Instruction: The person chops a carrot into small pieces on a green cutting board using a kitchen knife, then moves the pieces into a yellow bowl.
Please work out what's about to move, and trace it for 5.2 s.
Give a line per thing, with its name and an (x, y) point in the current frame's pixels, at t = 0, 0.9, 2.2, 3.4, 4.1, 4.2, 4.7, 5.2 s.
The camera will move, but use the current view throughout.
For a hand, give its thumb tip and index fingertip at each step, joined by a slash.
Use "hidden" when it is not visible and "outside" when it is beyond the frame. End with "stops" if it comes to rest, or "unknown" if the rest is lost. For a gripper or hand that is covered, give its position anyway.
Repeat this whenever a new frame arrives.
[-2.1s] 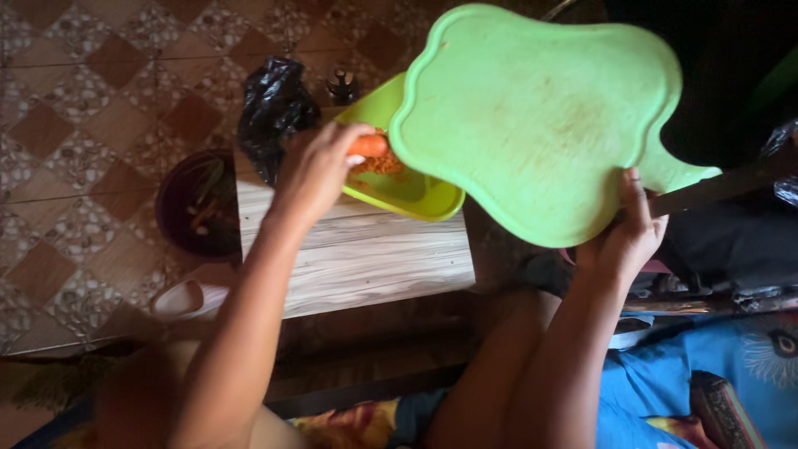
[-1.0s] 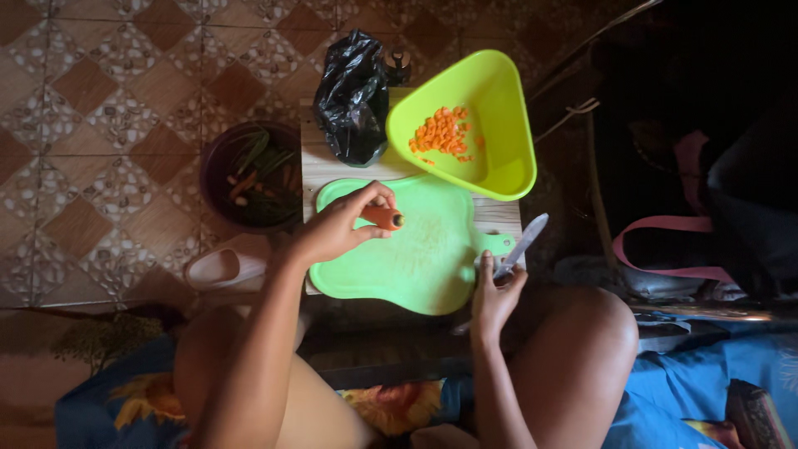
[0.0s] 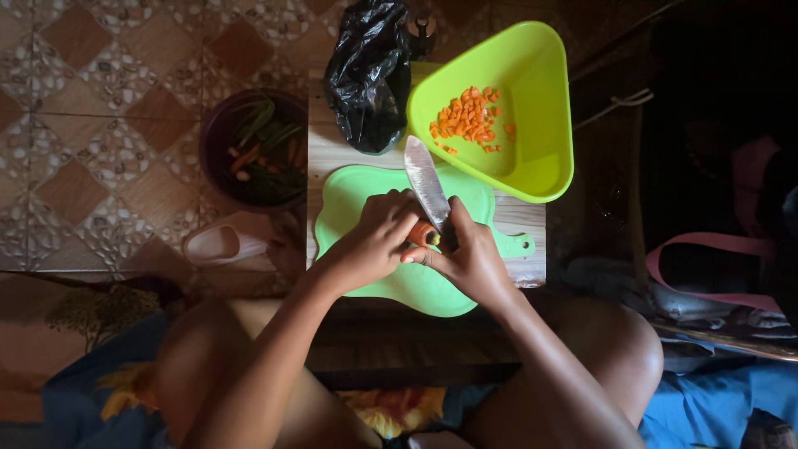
kitchen knife: (429, 193) (438, 188) (416, 171) (433, 201) (482, 161) (484, 153) (489, 182) (484, 190)
carrot: (418, 232) (422, 222) (402, 207) (414, 216) (416, 237) (414, 238) (418, 240) (422, 246)
carrot stem end: (431, 237) (434, 228) (432, 204) (359, 125) stops
left hand: (405, 249)/(425, 203) (413, 221)/(419, 205) (393, 217)/(394, 194) (426, 230)/(420, 197) (388, 223)/(406, 210) (387, 214)/(414, 224) (395, 213)/(412, 238) (405, 232)/(415, 248)
right hand: (407, 256)/(444, 224) (411, 230)/(412, 222) (419, 207)/(427, 208) (451, 256)/(449, 238) (454, 229)/(460, 210) (451, 233)/(463, 209) (453, 245)/(464, 235) (448, 248)/(460, 237)

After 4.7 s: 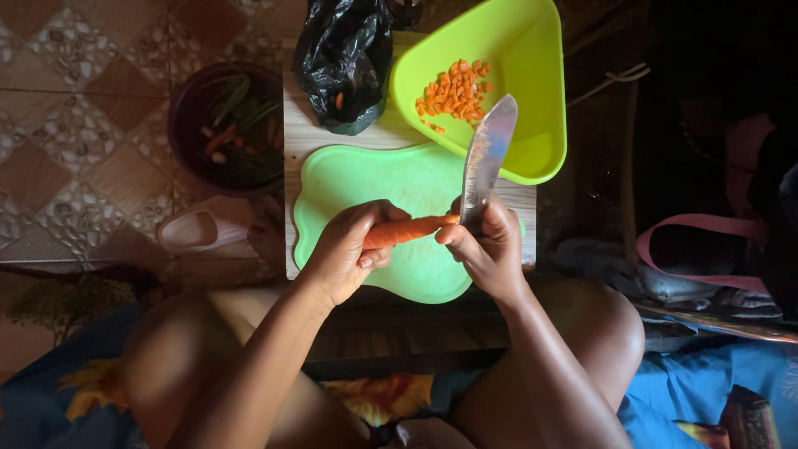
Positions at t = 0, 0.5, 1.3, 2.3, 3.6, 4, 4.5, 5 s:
kitchen knife: (483, 168) (477, 177) (457, 156) (413, 181) (391, 213) (401, 237) (450, 157) (513, 168)
carrot: (407, 229) (411, 236) (410, 220) (395, 228) (398, 208) (391, 187) (398, 216) (431, 228)
left hand: (382, 201)/(400, 227) (392, 220)/(403, 238) (371, 204)/(398, 227) (309, 218)/(378, 174) (360, 182)/(406, 171) (392, 205)/(386, 172) (389, 207)/(400, 194) (416, 231)/(428, 215)
right hand: (444, 235)/(455, 224) (439, 238)/(451, 225) (424, 225)/(427, 216) (395, 247)/(391, 234) (396, 237)/(387, 274) (410, 241)/(404, 283) (420, 229)/(439, 220) (450, 229)/(460, 221)

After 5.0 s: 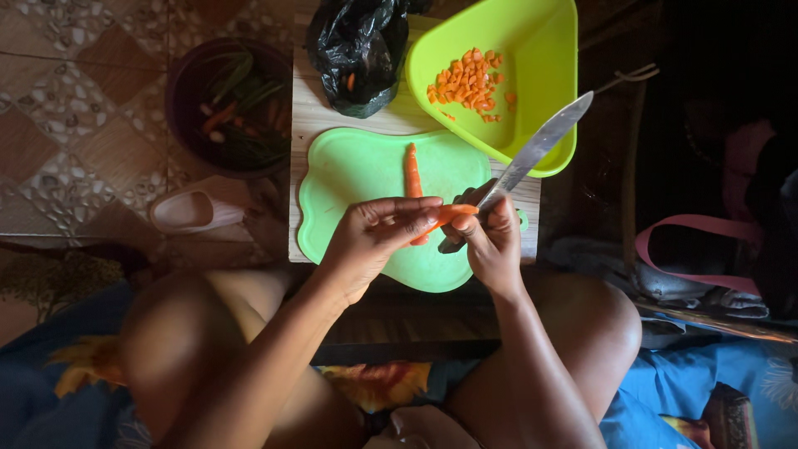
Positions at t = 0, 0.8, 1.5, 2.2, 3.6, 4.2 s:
kitchen knife: (526, 162) (535, 170) (544, 177) (543, 176) (462, 162) (442, 174)
carrot: (441, 218) (441, 215) (444, 216) (445, 217) (411, 222) (410, 221)
left hand: (427, 220)/(437, 205) (429, 215)/(440, 202) (430, 215)/(443, 204) (432, 217)/(443, 206) (327, 194)/(389, 163) (323, 198)/(401, 166)
right hand: (459, 220)/(468, 212) (463, 213)/(473, 206) (464, 217)/(467, 207) (468, 219)/(472, 207) (429, 224)/(417, 206) (404, 245)/(399, 216)

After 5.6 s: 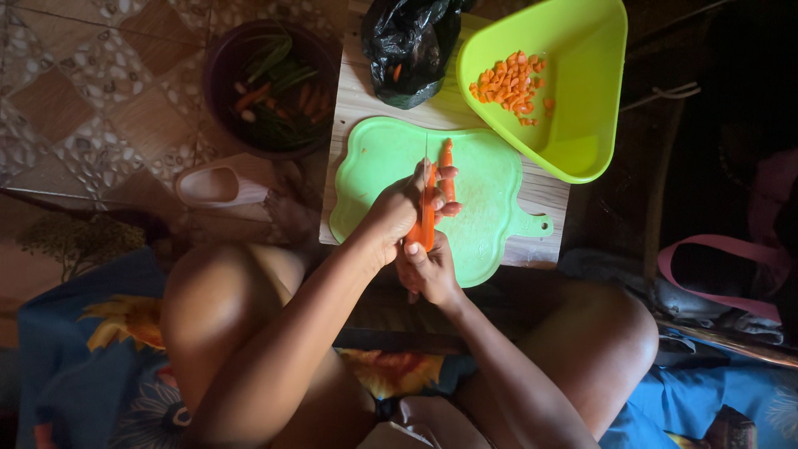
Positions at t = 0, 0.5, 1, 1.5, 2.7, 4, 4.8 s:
kitchen knife: (426, 181) (417, 181) (459, 151) (461, 159) (566, 163) (566, 176) (564, 172)
carrot: (428, 212) (423, 209) (405, 183) (412, 162) stops
carrot half: (448, 176) (448, 176) (448, 176) (448, 176) (463, 203) stops
left hand: (422, 162)/(453, 176) (416, 157)/(439, 171) (411, 144)/(412, 143) (411, 163)/(406, 146) (452, 219)/(472, 188) (457, 217)/(475, 192) (466, 216)/(482, 192)
right hand: (413, 244)/(411, 261) (417, 224)/(411, 261) (434, 193)/(458, 205) (439, 205)/(458, 208) (505, 216)/(521, 200) (505, 221)/(513, 207) (489, 220)/(503, 203)

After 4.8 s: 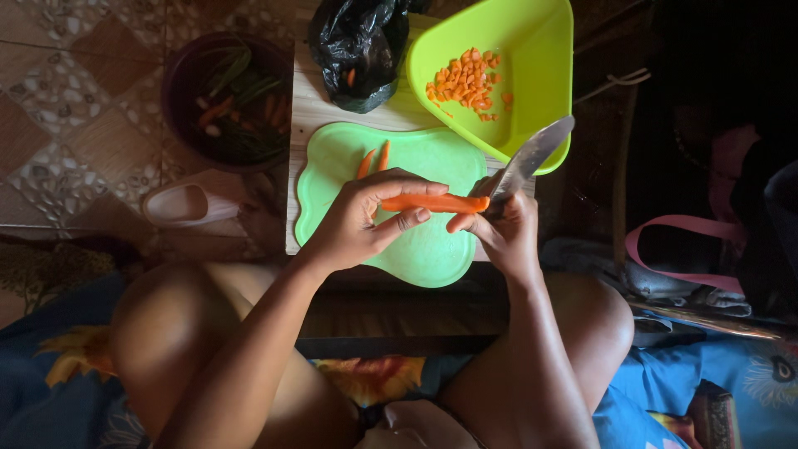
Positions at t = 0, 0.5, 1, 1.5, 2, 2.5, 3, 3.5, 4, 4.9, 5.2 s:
kitchen knife: (526, 165) (495, 185) (515, 187) (523, 185) (530, 164) (540, 154) (538, 165) (510, 164) (474, 158) (416, 166) (407, 170)
carrot half: (431, 202) (429, 203) (430, 204) (430, 204) (430, 197) (434, 192) (434, 195) (434, 193) (392, 200) (399, 200) (413, 198)
left hand: (430, 216)/(444, 191) (424, 212)/(439, 193) (425, 215)/(439, 194) (425, 213)/(439, 191) (427, 209)/(441, 185) (430, 209)/(442, 182) (434, 213)/(448, 184) (436, 211)/(447, 184) (325, 169)/(420, 148) (356, 170)/(415, 148) (367, 164)/(418, 147)
right hand: (457, 218)/(471, 200) (453, 224)/(484, 202) (457, 226)/(495, 207) (460, 225)/(498, 215) (463, 213)/(478, 197) (461, 211)/(481, 191) (456, 204)/(471, 200) (462, 207)/(447, 200) (405, 219)/(418, 205) (400, 212)/(385, 226) (404, 212)/(381, 231)

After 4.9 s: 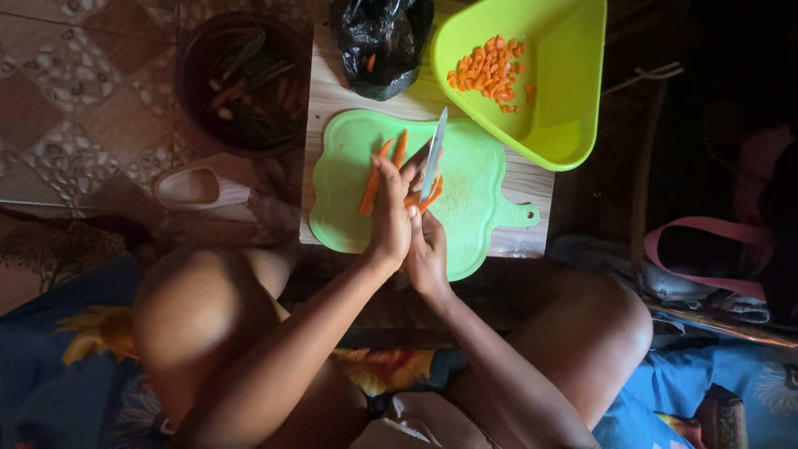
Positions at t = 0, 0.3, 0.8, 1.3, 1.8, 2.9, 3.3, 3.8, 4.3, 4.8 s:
kitchen knife: (433, 162) (424, 166) (391, 175) (463, 157) (472, 157) (444, 126) (420, 137) (439, 133) (439, 155) (417, 191)
carrot: (382, 172) (382, 172) (382, 172) (382, 172) (382, 172) (415, 166) (406, 166) (414, 173) (413, 172) (419, 175)
carrot half: (424, 200) (439, 198) (459, 198) stops
left hand: (375, 165)/(434, 144) (385, 159)/(436, 142) (369, 145)/(417, 148) (425, 171)/(440, 144) (356, 140)/(352, 110) (382, 199)/(364, 153) (380, 188)/(378, 164) (401, 198)/(396, 166) (382, 173)/(388, 166) (388, 175)/(398, 165)
right hand: (415, 208)/(399, 221) (419, 208)/(395, 227) (405, 209)/(396, 243) (458, 200)/(473, 208) (478, 213)/(495, 212) (452, 177)/(458, 150) (438, 180)/(441, 156) (446, 181)/(453, 161) (438, 220)/(440, 211) (409, 239)/(421, 228)

